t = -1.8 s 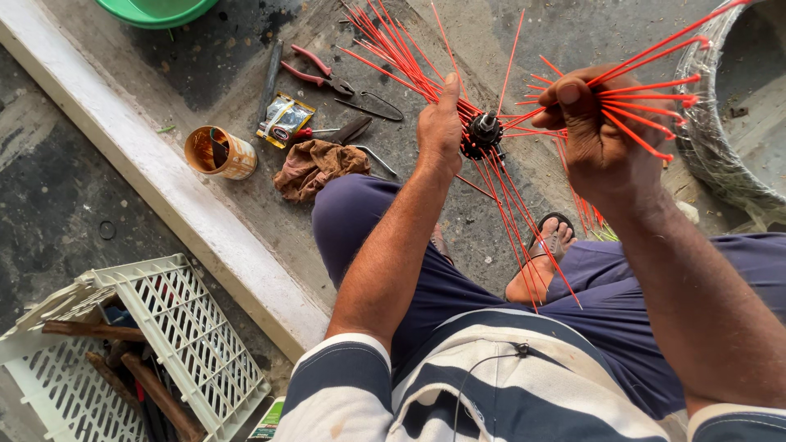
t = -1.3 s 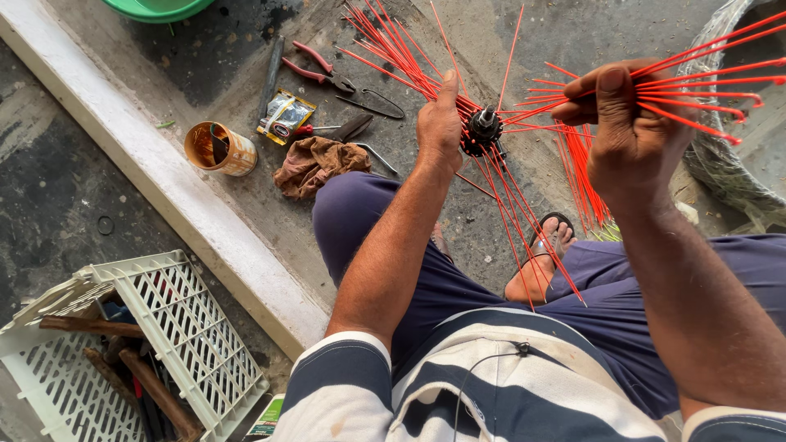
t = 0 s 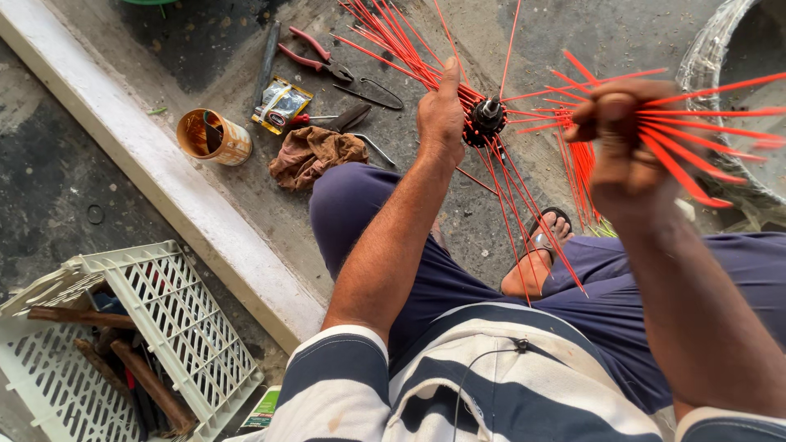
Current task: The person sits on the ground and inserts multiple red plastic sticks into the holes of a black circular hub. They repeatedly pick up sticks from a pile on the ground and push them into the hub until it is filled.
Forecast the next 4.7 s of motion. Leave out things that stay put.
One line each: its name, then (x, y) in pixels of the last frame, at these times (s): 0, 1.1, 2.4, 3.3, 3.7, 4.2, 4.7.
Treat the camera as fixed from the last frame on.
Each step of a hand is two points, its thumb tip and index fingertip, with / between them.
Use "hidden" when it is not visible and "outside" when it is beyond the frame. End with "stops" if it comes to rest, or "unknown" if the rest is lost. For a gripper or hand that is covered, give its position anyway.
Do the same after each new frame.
bunch of red spokes: (651, 119) (680, 101) (687, 73) (664, 68) (668, 62) (635, 60) (611, 79)
right hand: (611, 110)/(607, 104) (666, 94)/(620, 109) (671, 57)/(626, 88) (641, 56)/(601, 88) (653, 52)/(602, 90) (602, 48)/(579, 56) (578, 69)/(558, 81)

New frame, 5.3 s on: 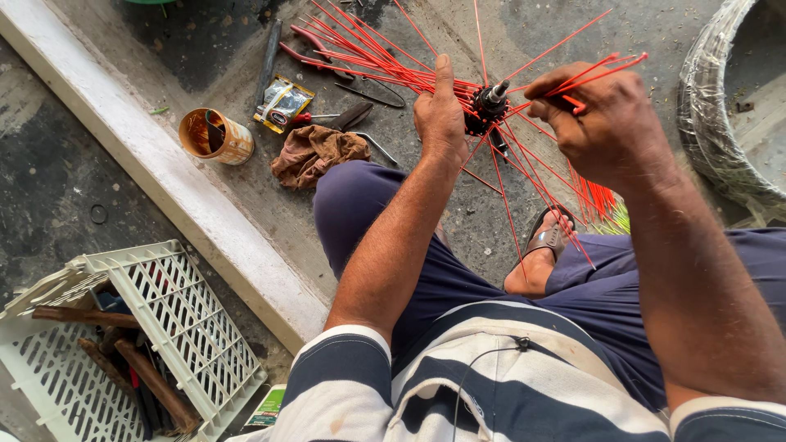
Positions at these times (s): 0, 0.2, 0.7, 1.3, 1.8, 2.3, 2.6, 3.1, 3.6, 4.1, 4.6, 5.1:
black hub with red spokes: (486, 107) (487, 107) (484, 105) (487, 105) (486, 105) (483, 104) (479, 106) (472, 115) (486, 128) (496, 147) (496, 137) (500, 168)
bunch of red spokes: (575, 83) (572, 80) (592, 79) (571, 123) (566, 127) hidden hidden hidden hidden hidden hidden hidden
single red spoke: hidden hidden hidden hidden hidden (564, 125) (716, 89) (608, 186) (562, 166) stops
left hand: (440, 61)/(453, 95) (440, 60)/(455, 93) (437, 59)/(452, 91) (437, 61)/(453, 91) (437, 61)/(456, 92) (434, 61)/(453, 90) (434, 62)/(447, 82) (447, 54)/(458, 77) (473, 59)/(476, 93) (480, 68)/(477, 111) (468, 56)/(473, 103) (544, 122)/(531, 133)
right hand: (536, 104)/(536, 98) (532, 101)/(537, 92) (567, 80)/(559, 83) (537, 115)/(541, 109) (533, 120)/(537, 115) (546, 110)/(540, 100) (696, 84)/(685, 69) (584, 204)/(581, 191) (638, 99)/(638, 89) (535, 130)/(528, 124) (541, 137)/(535, 112) (551, 117)/(576, 48)

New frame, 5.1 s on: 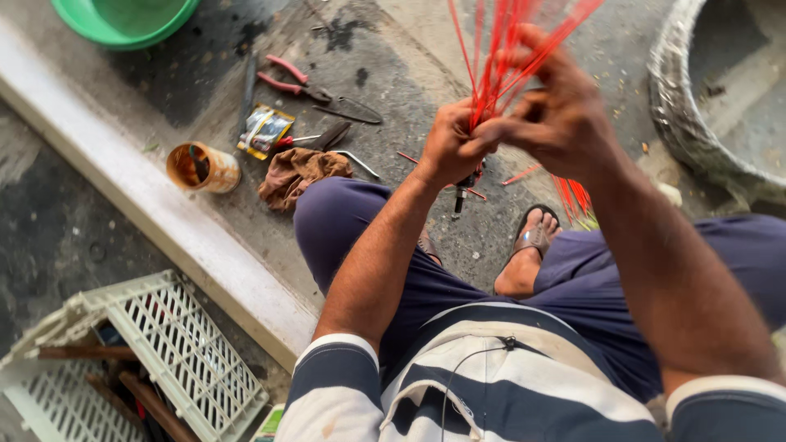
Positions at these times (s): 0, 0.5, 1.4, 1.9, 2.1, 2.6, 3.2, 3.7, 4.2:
black hub with red spokes: (467, 176) (488, 190) outside hidden hidden hidden hidden hidden hidden
black wheel hub: (474, 146) (474, 146) (474, 146) (474, 146) (474, 146) (474, 146) (474, 146) (465, 136) (512, 101)
single red spoke: (523, 173) (523, 173) (523, 173) (523, 173) (523, 173) (523, 173) (553, 162) (591, 146) outside
left hand: (503, 128)/(493, 139) (529, 155)/(522, 137) (449, 116)/(452, 119) (456, 122)/(454, 122) (467, 119)/(466, 119) (497, 139)/(489, 136) (482, 189)/(478, 187) (493, 166)/(488, 166) (514, 96)/(516, 69)
right hand: (496, 126)/(513, 58) (495, 107)/(496, 115) outside (661, 279)/(676, 278) (627, 251)/(641, 248) (664, 271)/(682, 261) (542, 170)/(539, 165) (584, 151)/(587, 143) (768, 65)/(772, 61)

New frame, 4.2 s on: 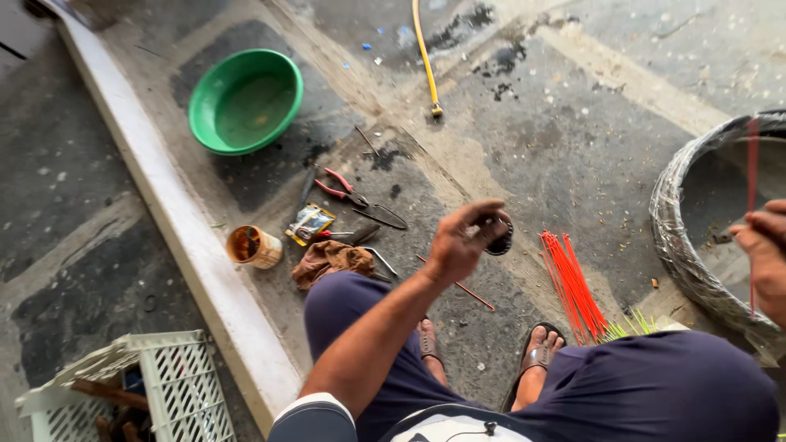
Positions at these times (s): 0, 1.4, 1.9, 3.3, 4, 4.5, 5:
black wheel hub: (495, 233) (427, 228) (424, 225) (428, 231) (426, 229) (426, 219) (426, 212)
single red spoke: (753, 215) (468, 175) (438, 258) hidden hidden hidden hidden
left hand: (502, 229)/(505, 209) (443, 219)/(449, 201) (432, 211)/(440, 195) (434, 221)/(445, 210) (432, 222)/(442, 208) (431, 218)/(438, 206) (431, 213)/(439, 201)
right hand: (738, 228)/(741, 225) (472, 181)/(487, 173) (451, 243)/(456, 225) (443, 262)/(444, 258) (479, 316)/(477, 299) (476, 305)/(478, 301) (478, 303)/(481, 297)

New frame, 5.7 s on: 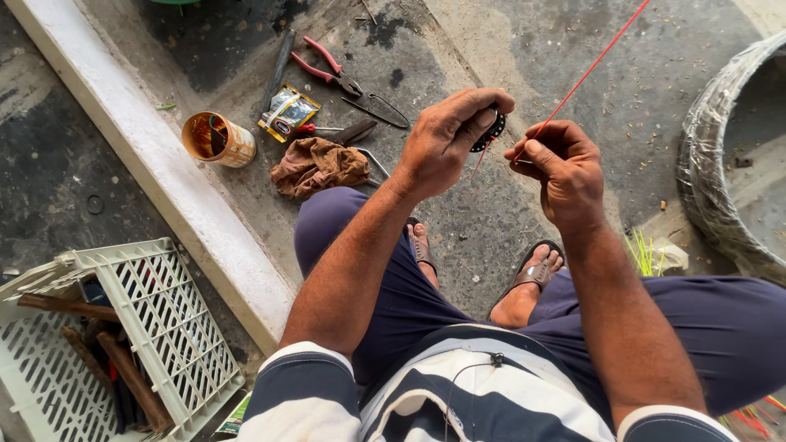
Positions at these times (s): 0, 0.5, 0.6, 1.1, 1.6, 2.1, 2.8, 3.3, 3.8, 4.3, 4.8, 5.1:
black wheel hub: (488, 128) (491, 132) (492, 133) (495, 137) (497, 138) (485, 127) (497, 123) (492, 121) (492, 136) (504, 122) (489, 132) (487, 135)
single red spoke: (580, 80) (551, 159) (557, 168) (632, 176) (620, 174) hidden hidden hidden hidden hidden hidden hidden
bunch of red spokes: hidden hidden hidden hidden hidden hidden (574, 177) (569, 193) (558, 181) (591, 142) (590, 171) (591, 174)
left hand: (492, 114)/(506, 101) (499, 117)/(514, 104) (499, 118)/(515, 106) (503, 124)/(519, 111) (505, 125)/(520, 112) (486, 118)/(499, 105) (494, 121)/(503, 109) (482, 114)/(494, 104) (485, 120)/(494, 118) (508, 109)/(517, 93) (498, 121)/(505, 104) (497, 125)/(502, 105)
right hand: (530, 140)/(532, 131) (546, 168)/(544, 150) (562, 164)/(558, 156) (685, 157)/(655, 162) (669, 143)/(641, 148) (524, 144)/(538, 129) (583, 190)/(596, 187) (583, 195)/(601, 184) (574, 155)/(572, 154) (567, 146)/(565, 143) (571, 173)/(554, 172) (569, 176)/(554, 173)

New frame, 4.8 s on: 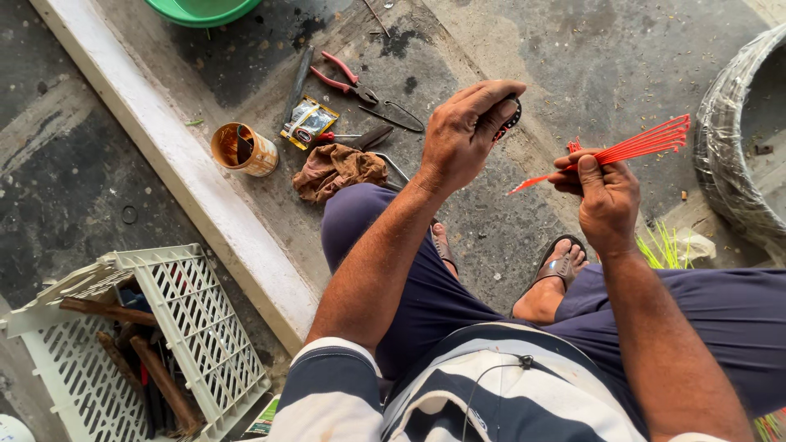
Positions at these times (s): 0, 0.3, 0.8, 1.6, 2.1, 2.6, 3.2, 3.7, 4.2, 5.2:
bunch of red spokes: (608, 153) (609, 155) (663, 130) (661, 97) (636, 93) (659, 90) (627, 101) (652, 90) (596, 93) (645, 98)
right hand: (589, 157)/(571, 158) (588, 158)/(572, 158) (636, 121)/(606, 128) (634, 85)/(597, 104) (598, 84)/(575, 103) (635, 82)/(594, 101) (588, 97)/(568, 113) (621, 81)/(588, 92) (577, 92)/(562, 104) (613, 88)/(591, 95)

